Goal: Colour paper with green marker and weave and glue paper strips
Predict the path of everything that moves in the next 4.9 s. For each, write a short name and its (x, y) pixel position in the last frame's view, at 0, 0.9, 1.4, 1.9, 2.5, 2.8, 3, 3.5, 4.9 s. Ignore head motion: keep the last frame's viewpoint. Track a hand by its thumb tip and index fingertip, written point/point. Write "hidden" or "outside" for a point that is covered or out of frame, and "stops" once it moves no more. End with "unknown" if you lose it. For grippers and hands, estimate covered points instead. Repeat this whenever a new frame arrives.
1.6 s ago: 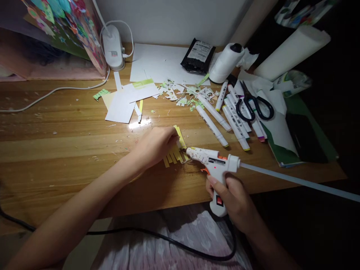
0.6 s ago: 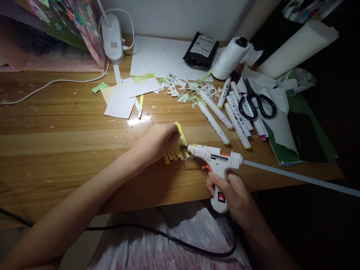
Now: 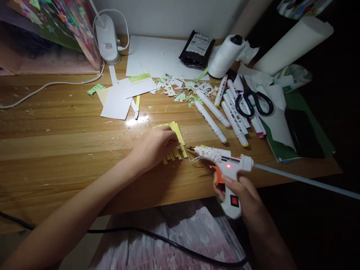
white hot glue gun: (228, 166) (211, 169) (190, 171) (236, 178) (235, 162) (235, 158) (240, 158) (257, 161) (199, 169)
yellow woven paper strip mat: (175, 143) (164, 141) (164, 141) (164, 141) (165, 139) (166, 140) (171, 142) (164, 137) (160, 140)
left hand: (178, 143)/(177, 145) (218, 211)/(202, 202) (195, 199)/(192, 200) (223, 211)/(221, 204) (171, 161)/(175, 154) (168, 168)/(172, 158) (170, 150)/(175, 141) (164, 118)/(162, 123) (157, 151)/(154, 155)

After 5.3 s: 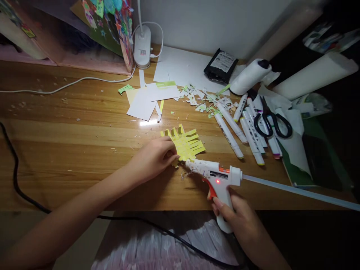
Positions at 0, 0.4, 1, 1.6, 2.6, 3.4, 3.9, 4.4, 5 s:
white hot glue gun: (217, 178) (216, 177) (245, 176) (244, 176) (223, 174) (249, 177) (253, 177) (248, 178) (246, 177)
yellow woven paper strip mat: (184, 146) (185, 145) (185, 145) (189, 143) (187, 143) (188, 143) (193, 142) (194, 141) (195, 144)
left hand: (177, 156)/(174, 159) (176, 158)/(175, 161) (179, 162)/(177, 164) (185, 161)/(178, 156) (181, 151)/(180, 154) (186, 158)/(183, 160) (194, 160)/(187, 156) (195, 157)/(187, 154) (191, 150)/(187, 153)
right hand: (213, 195)/(211, 203) (210, 194)/(208, 201) (237, 193)/(224, 193) (237, 193)/(224, 195) (218, 190)/(212, 194) (241, 194)/(233, 205) (245, 194)/(234, 199) (241, 195)/(240, 214) (238, 194)/(234, 206)

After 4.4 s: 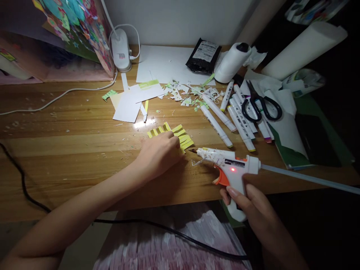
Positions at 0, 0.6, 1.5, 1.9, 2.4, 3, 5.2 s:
white hot glue gun: (232, 167) (230, 165) (215, 161) (221, 164) (248, 164) (248, 180) (31, 135)
yellow woven paper strip mat: (177, 137) (177, 140) (177, 140) (177, 139) (176, 138) (166, 145) (179, 140)
left hand: (182, 153)/(175, 150) (176, 146)/(174, 150) (175, 146)/(175, 148) (177, 149)/(176, 151) (179, 152)/(179, 152) (204, 208)/(200, 183) unknown
right hand: (225, 184)/(227, 202) (223, 183)/(221, 195) (211, 180)/(213, 194) (216, 181)/(215, 194) (240, 181)/(228, 180) (222, 196)/(210, 184) (190, 126)/(193, 125)

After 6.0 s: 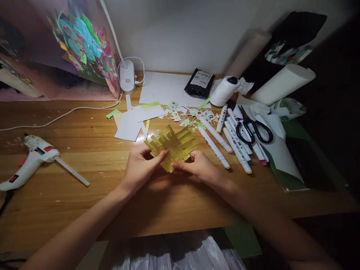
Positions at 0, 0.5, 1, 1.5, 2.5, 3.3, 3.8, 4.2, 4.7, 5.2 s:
yellow woven paper strip mat: (172, 147) (173, 148) (170, 149) (166, 146) (172, 154) (177, 154) (178, 163) (178, 165) (178, 168) (180, 169)
left hand: (170, 151)/(166, 156) (172, 152)/(166, 157) (169, 151)/(165, 153) (166, 149)/(163, 147) (172, 155)/(169, 153) (165, 148)/(171, 153) (175, 161)/(174, 161) (175, 159)/(173, 159) (175, 161)/(174, 162) (175, 164)/(176, 162)
right hand: (171, 165)/(172, 165) (171, 165)/(173, 167) (171, 157)/(170, 165) (177, 158)/(169, 159) (176, 156)/(172, 153) (183, 149)/(186, 149) (182, 155)/(187, 150) (179, 156)/(179, 152) (191, 142)/(189, 138) (191, 143)/(189, 143)

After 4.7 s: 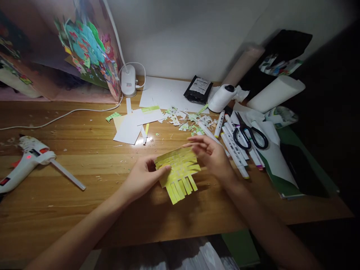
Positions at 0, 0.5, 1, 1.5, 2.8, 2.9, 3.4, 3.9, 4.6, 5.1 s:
yellow woven paper strip mat: (178, 172) (179, 174) (180, 180) (177, 177) (178, 167) (179, 168) (176, 163) (181, 172) (182, 175) (176, 171)
left hand: (175, 165)/(173, 166) (175, 168)/(175, 166) (180, 174)/(179, 170) (177, 171)/(178, 168) (175, 165)/(171, 166) (177, 167)/(171, 169) (175, 162)/(171, 161) (178, 167)/(174, 170) (178, 170)/(174, 172) (172, 159)/(168, 167)
right hand: (191, 147)/(188, 142) (190, 147)/(188, 147) (184, 158)/(184, 160) (180, 166)/(185, 164) (180, 162)/(183, 152) (177, 165)/(180, 156) (194, 141)/(194, 140) (186, 157)/(188, 160) (188, 152)/(186, 155) (201, 141)/(193, 136)

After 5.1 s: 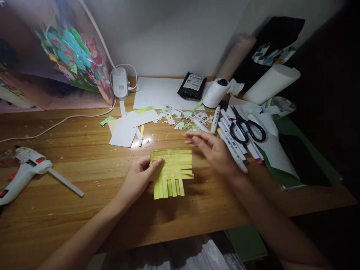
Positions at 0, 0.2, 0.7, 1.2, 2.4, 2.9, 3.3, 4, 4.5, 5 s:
yellow woven paper strip mat: (172, 171) (169, 175) (170, 178) (166, 168) (166, 167) (167, 163) (165, 159) (168, 162) (164, 159) (163, 166)
left hand: (166, 160)/(164, 167) (168, 162)/(165, 170) (169, 166)/(157, 179) (159, 156)/(151, 170) (159, 158)/(157, 165) (159, 156)/(153, 169) (156, 153)/(150, 168) (160, 157)/(156, 168) (155, 153)/(150, 166) (166, 160)/(164, 156)
right hand: (194, 139)/(187, 135) (174, 164)/(170, 159) (171, 165)/(173, 169) (196, 136)/(195, 145) (171, 163)/(169, 159) (175, 162)/(176, 163) (181, 151)/(183, 154) (176, 158)/(176, 158) (190, 141)/(187, 148) (174, 161)/(170, 160)

